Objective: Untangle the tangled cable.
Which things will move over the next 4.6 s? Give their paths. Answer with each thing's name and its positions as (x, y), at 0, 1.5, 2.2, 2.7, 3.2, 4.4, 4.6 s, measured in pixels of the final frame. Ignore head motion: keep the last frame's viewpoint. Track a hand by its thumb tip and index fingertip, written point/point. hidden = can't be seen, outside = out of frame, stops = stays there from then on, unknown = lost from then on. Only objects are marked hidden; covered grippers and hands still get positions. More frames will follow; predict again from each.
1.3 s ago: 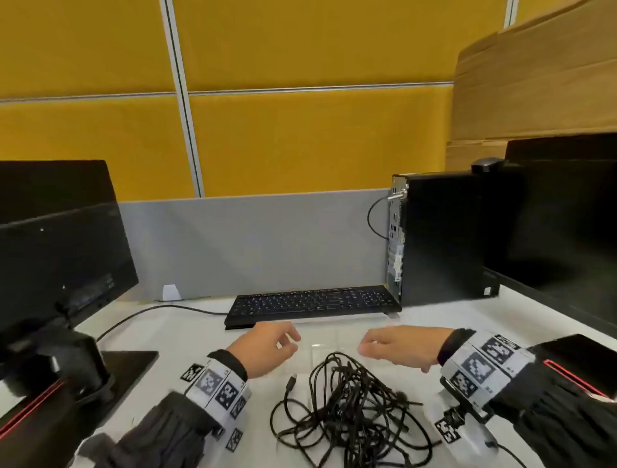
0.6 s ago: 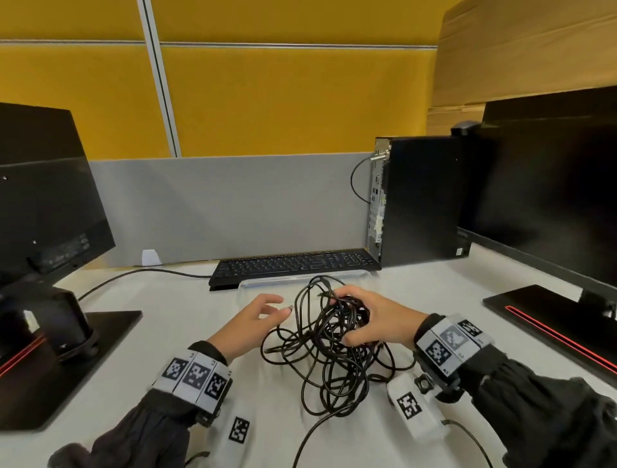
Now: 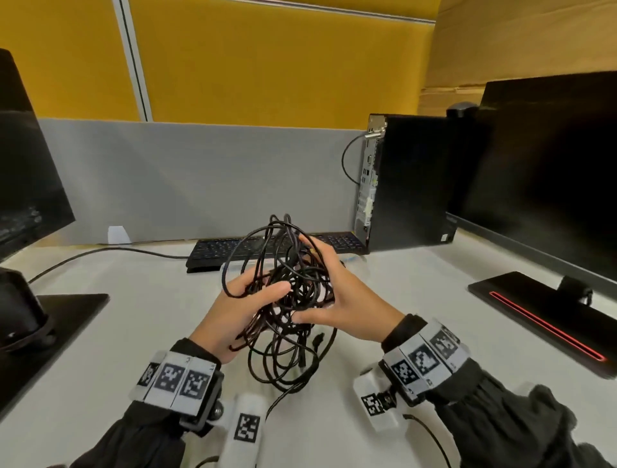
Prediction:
tangled bundle of black cables: (285, 297) (310, 302) (303, 317) (297, 321) (290, 315) (281, 328) (280, 314)
left hand: (289, 286)/(295, 266) (272, 276)/(274, 258) (274, 293)/(274, 292) (262, 285)/(258, 294) (252, 272)/(239, 293) (272, 312)/(254, 310) (266, 299)/(258, 300)
right hand: (288, 317)/(298, 237) (314, 276)/(305, 267) (331, 256)/(306, 277) (314, 294)/(314, 271) (393, 255)/(385, 256) (366, 279)/(358, 327) (345, 345)/(338, 326)

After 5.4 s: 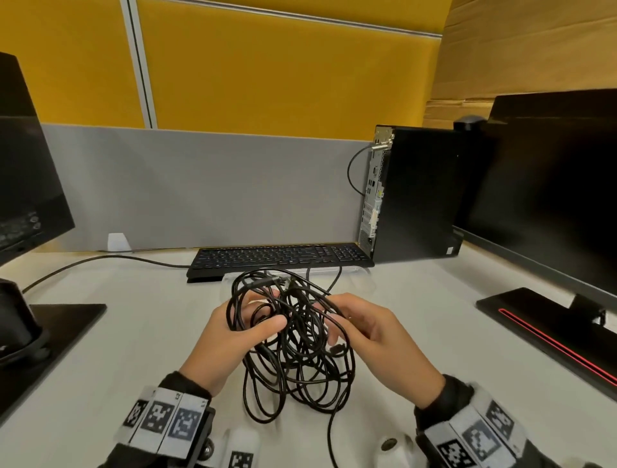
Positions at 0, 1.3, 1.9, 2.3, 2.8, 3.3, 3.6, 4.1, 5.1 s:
tangled bundle of black cables: (294, 336) (290, 324) (284, 336) (276, 346) (270, 337) (260, 324) (248, 325) (217, 306) (240, 321)
left hand: (290, 322)/(281, 294) (291, 339)/(288, 324) (279, 323)/(275, 296) (278, 319)/(274, 301) (246, 308)/(262, 290) (222, 285)/(227, 299) (218, 279)/(226, 300) (177, 271)/(196, 280) (170, 299)/(196, 283)
right hand: (327, 314)/(309, 307) (305, 253)/(320, 290) (310, 229)/(291, 239) (280, 246)/(271, 252) (279, 286)/(266, 286) (294, 344)/(300, 328) (294, 300)/(309, 322) (451, 224)/(442, 251) (290, 244)/(277, 247)

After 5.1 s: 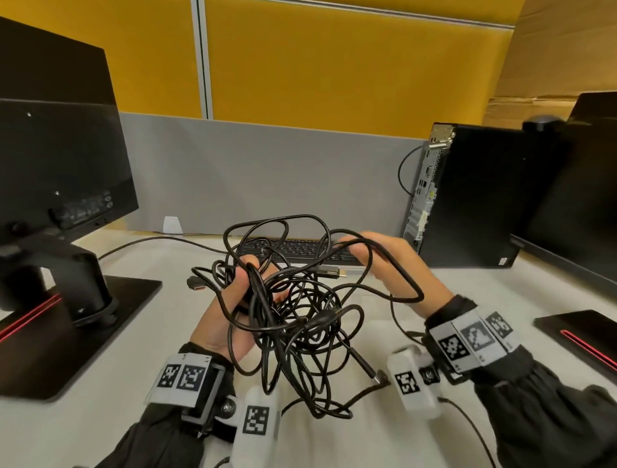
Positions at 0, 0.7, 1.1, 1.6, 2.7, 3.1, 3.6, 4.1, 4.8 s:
tangled bundle of black cables: (297, 311) (309, 327) (311, 320) (313, 315) (308, 331) (341, 344) (342, 362) (343, 353) (331, 348)
left hand: (241, 282)/(258, 270) (266, 262)/(291, 268) (271, 256)/(293, 280) (275, 262)/(301, 300) (277, 256)/(301, 272) (284, 285)/(283, 257) (344, 360)/(339, 296) (328, 338)/(334, 297) (337, 339)/(334, 336)
right hand: (347, 240)/(334, 241) (340, 278)/(334, 283) (337, 330)/(329, 327) (323, 313)/(308, 309) (317, 292)/(313, 287) (356, 304)/(353, 293) (335, 308)/(343, 302) (330, 297)/(335, 277) (312, 269)/(321, 270)

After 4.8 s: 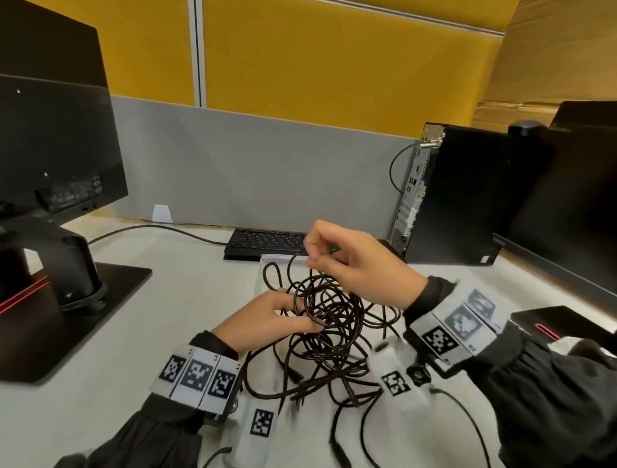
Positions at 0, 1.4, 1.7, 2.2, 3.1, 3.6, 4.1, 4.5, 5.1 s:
tangled bundle of black cables: (323, 333) (314, 319) (313, 321) (309, 324) (309, 321) (307, 321) (310, 326) (307, 323) (310, 348)
left hand: (329, 325)/(326, 323) (288, 275)/(284, 297) (282, 273)/(278, 288) (278, 272)/(267, 287) (275, 271)/(260, 287) (276, 272)/(264, 287) (280, 274)/(272, 288) (281, 274)/(273, 290) (304, 312)/(300, 315)
right hand: (307, 257)/(316, 258) (444, 189)/(437, 218) (462, 191)/(437, 237) (405, 272)/(423, 269) (346, 295)/(353, 300) (427, 256)/(432, 271) (339, 301)/(337, 303) (335, 279)/(331, 286) (309, 294)/(305, 296)

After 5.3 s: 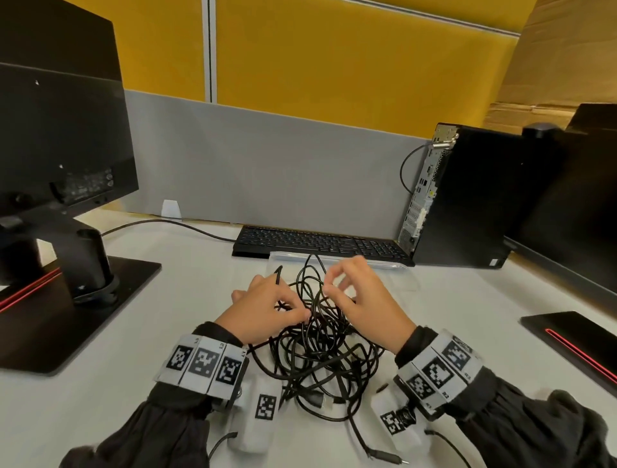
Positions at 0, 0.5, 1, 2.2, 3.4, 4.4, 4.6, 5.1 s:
tangled bundle of black cables: (318, 347) (329, 337) (336, 344) (341, 348) (348, 355) (320, 323) (318, 314) (311, 325)
left hand: (316, 307)/(310, 318) (291, 261)/(296, 273) (288, 252)/(299, 275) (232, 230)/(243, 240) (204, 243)/(191, 223) (312, 317)/(297, 313) (305, 282)/(287, 299) (313, 273)/(304, 282)
right hand: (320, 284)/(319, 282) (338, 292)/(349, 307) (339, 305)/(343, 310) (352, 310)/(350, 303) (366, 330)/(356, 314) (431, 194)/(425, 195) (454, 192)/(453, 192) (310, 248)/(311, 254)

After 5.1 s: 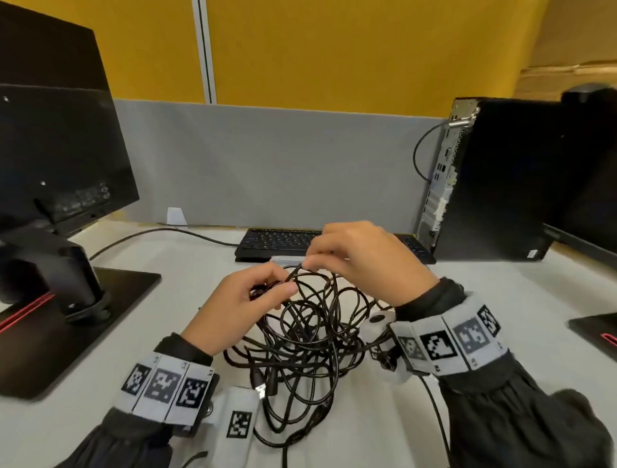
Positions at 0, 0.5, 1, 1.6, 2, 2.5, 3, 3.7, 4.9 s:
tangled bundle of black cables: (301, 345) (335, 343) (305, 329) (305, 345) (291, 339) (295, 346) (283, 347) (281, 335) (265, 335)
left hand: (303, 284)/(294, 295) (314, 312)/(311, 314) (274, 264)/(277, 280) (304, 293)/(305, 298) (288, 296)/(277, 305) (291, 297)/(292, 312) (292, 303)/(269, 308) (274, 292)/(233, 299) (258, 295)/(240, 297)
right hand: (297, 256)/(301, 262) (597, 132)/(581, 144) (345, 261)/(342, 236) (341, 233)/(342, 208) (561, 109)/(544, 103) (420, 232)/(426, 202) (293, 351)/(315, 335) (541, 266)/(528, 274) (520, 208)/(495, 225)

